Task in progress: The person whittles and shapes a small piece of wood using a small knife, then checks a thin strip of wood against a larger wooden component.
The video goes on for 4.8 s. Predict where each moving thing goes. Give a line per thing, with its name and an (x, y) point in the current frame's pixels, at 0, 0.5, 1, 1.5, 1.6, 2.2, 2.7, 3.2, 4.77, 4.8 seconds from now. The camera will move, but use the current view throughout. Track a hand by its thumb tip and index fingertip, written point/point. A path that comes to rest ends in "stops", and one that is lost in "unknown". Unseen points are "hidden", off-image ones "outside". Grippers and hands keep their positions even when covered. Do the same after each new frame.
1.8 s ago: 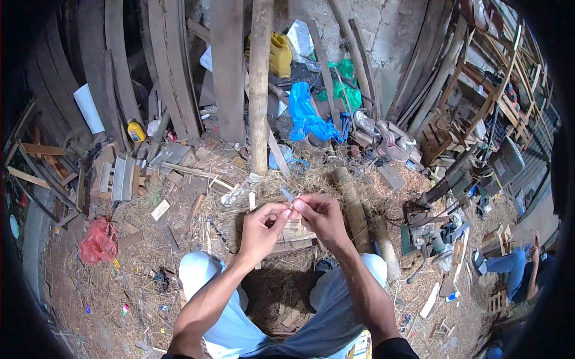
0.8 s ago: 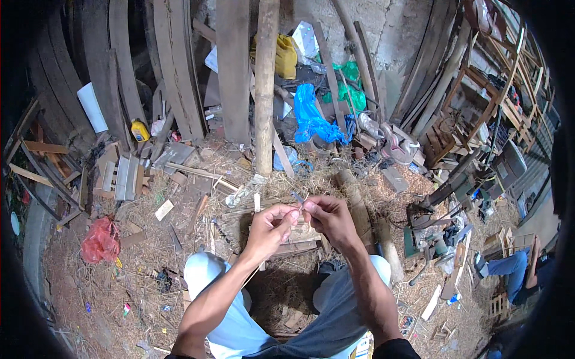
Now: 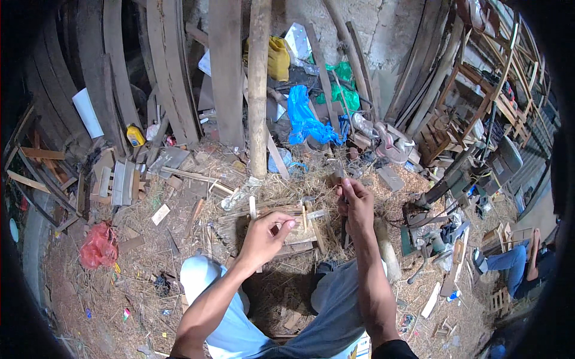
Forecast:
small knife with dark handle: (343, 184) (320, 193) (315, 193) (289, 207) (297, 198) (328, 191) (287, 209) (329, 189) (284, 198) (283, 200)
thin wooden strip: (301, 218) (295, 207) (299, 207) (287, 214) (289, 215) (292, 219) (287, 213) (304, 205) (241, 171) (240, 171)
left hand: (293, 223)/(292, 219) (285, 216)/(285, 216) (288, 218)/(289, 221) (287, 217)/(290, 220) (287, 218)/(289, 221) (291, 220)/(291, 222) (284, 218)/(285, 216) (288, 221)/(288, 215) (258, 188)/(258, 186) (257, 187)/(257, 185)
right hand: (346, 180)/(338, 181) (321, 191)/(317, 190) (319, 189)/(315, 195) (297, 209)/(293, 210) (305, 202)/(301, 205) (329, 191)/(325, 194) (295, 210)/(293, 212) (326, 185)/(320, 192) (278, 203)/(279, 208) (278, 203)/(279, 208)

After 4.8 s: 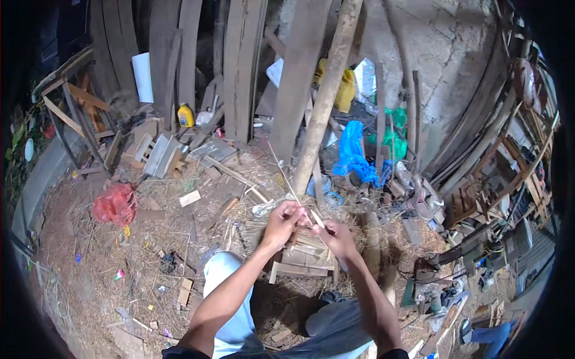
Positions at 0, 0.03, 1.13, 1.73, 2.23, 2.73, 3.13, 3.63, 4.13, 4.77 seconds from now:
small knife with dark handle: (322, 224) (320, 226) (370, 241) (340, 214) (333, 214) (320, 213) (325, 211) (357, 213) (349, 226) (354, 222)
thin wooden strip: (291, 188) (289, 188) (321, 222) (322, 210) (350, 209) (339, 208) (340, 209) (333, 213) (317, 217) (348, 211)
left hand: (302, 209)/(301, 207) (301, 208)/(300, 206) (306, 222)/(307, 219) (319, 212)/(322, 210) (320, 221)/(321, 221) (319, 220)/(320, 222) (318, 222)/(317, 223) (305, 221)/(306, 223) (290, 210)/(290, 209) (310, 252)/(318, 243)
right hand: (315, 227)/(314, 231) (315, 227)/(314, 232) (339, 225)/(341, 225) (345, 217)/(343, 210) (339, 217)/(335, 217) (327, 216)/(324, 219) (333, 214)/(329, 218) (361, 207)/(356, 212) (343, 226)/(346, 226) (353, 225)/(352, 224)

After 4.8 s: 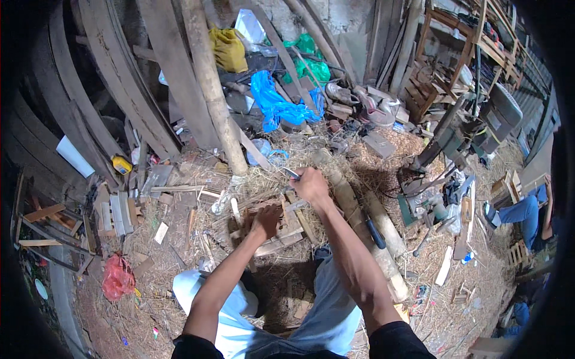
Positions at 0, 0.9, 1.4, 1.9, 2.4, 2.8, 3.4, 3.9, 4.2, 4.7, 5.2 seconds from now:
small knife with dark handle: (296, 176) (293, 211) (277, 183) (285, 185) (284, 212) (289, 187) (284, 200) (291, 212) (298, 203) (296, 209) (305, 174)
thin wooden strip: (283, 169) (266, 133) (253, 128) (249, 129) (294, 141) (287, 120) (253, 123) (283, 122) (297, 121) (299, 110) (294, 110)
small wooden frame with carved ends and thin rods: (270, 214) (253, 186) (245, 193) (247, 217) (247, 217) (243, 211) (238, 203) (249, 187) (257, 168) (253, 169) (255, 179)
left hand: (277, 224)/(281, 211) (250, 196)/(247, 183) (247, 203)/(236, 190) (238, 200)/(231, 183) (245, 205)/(234, 184) (236, 202)/(224, 183) (230, 198)/(219, 177) (221, 190)/(217, 189) (231, 196)/(237, 190) (228, 208)/(231, 191) (235, 211)/(234, 204)
right hand: (295, 181)/(295, 179) (262, 187)/(262, 184) (261, 187)/(259, 188) (270, 191)/(270, 188) (265, 187)/(262, 186) (269, 183)/(269, 184) (260, 190)/(261, 190) (284, 169)/(282, 177) (301, 157)/(296, 165) (291, 178)/(285, 179) (292, 164)/(295, 167)

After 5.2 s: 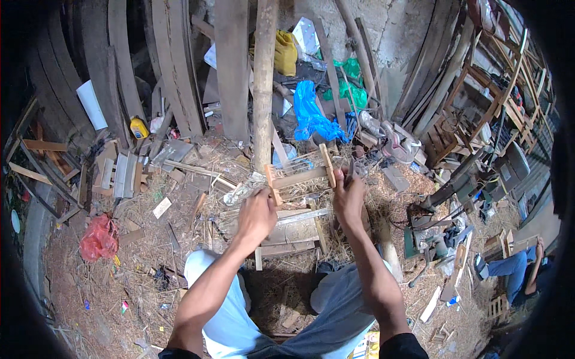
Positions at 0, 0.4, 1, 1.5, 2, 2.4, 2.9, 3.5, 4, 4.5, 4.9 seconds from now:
small knife with dark handle: (348, 181) (347, 185) (345, 191) (338, 203) (336, 202) (333, 205) (334, 207) (334, 207) (334, 207) (337, 198) hidden
thin wooden strip: (354, 121) (313, 123) (357, 125) (384, 149) (380, 150) (379, 154) (382, 159) (386, 180) (385, 181) (384, 190) (384, 218)
small wooden frame with carved ends and thin rods: (300, 174) (292, 184) (279, 193) (275, 191) (272, 187) stops
left hand: (269, 201)/(270, 194) (302, 203)/(277, 164) (290, 205)/(279, 181) (284, 204)/(273, 180) (282, 199)/(268, 175) (280, 196)/(265, 173) (281, 197)/(264, 174) (280, 195)/(263, 173) (280, 196)/(264, 174) (281, 196)/(267, 178) (285, 197)/(271, 179)
right hand: (340, 169)/(340, 173) (314, 181)/(316, 183) (331, 170)/(327, 170) (330, 172)/(324, 174) (326, 177)/(321, 180) (320, 182)/(316, 183) (314, 188)/(312, 186) (313, 188)/(312, 183) (313, 187)/(312, 184) (313, 189)/(314, 183) (310, 191)/(312, 189)

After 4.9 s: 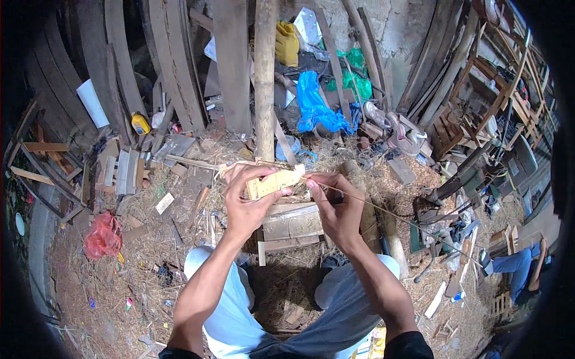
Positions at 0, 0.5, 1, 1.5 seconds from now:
thin wooden strip: (391, 213) (390, 204) (383, 219) (392, 200)

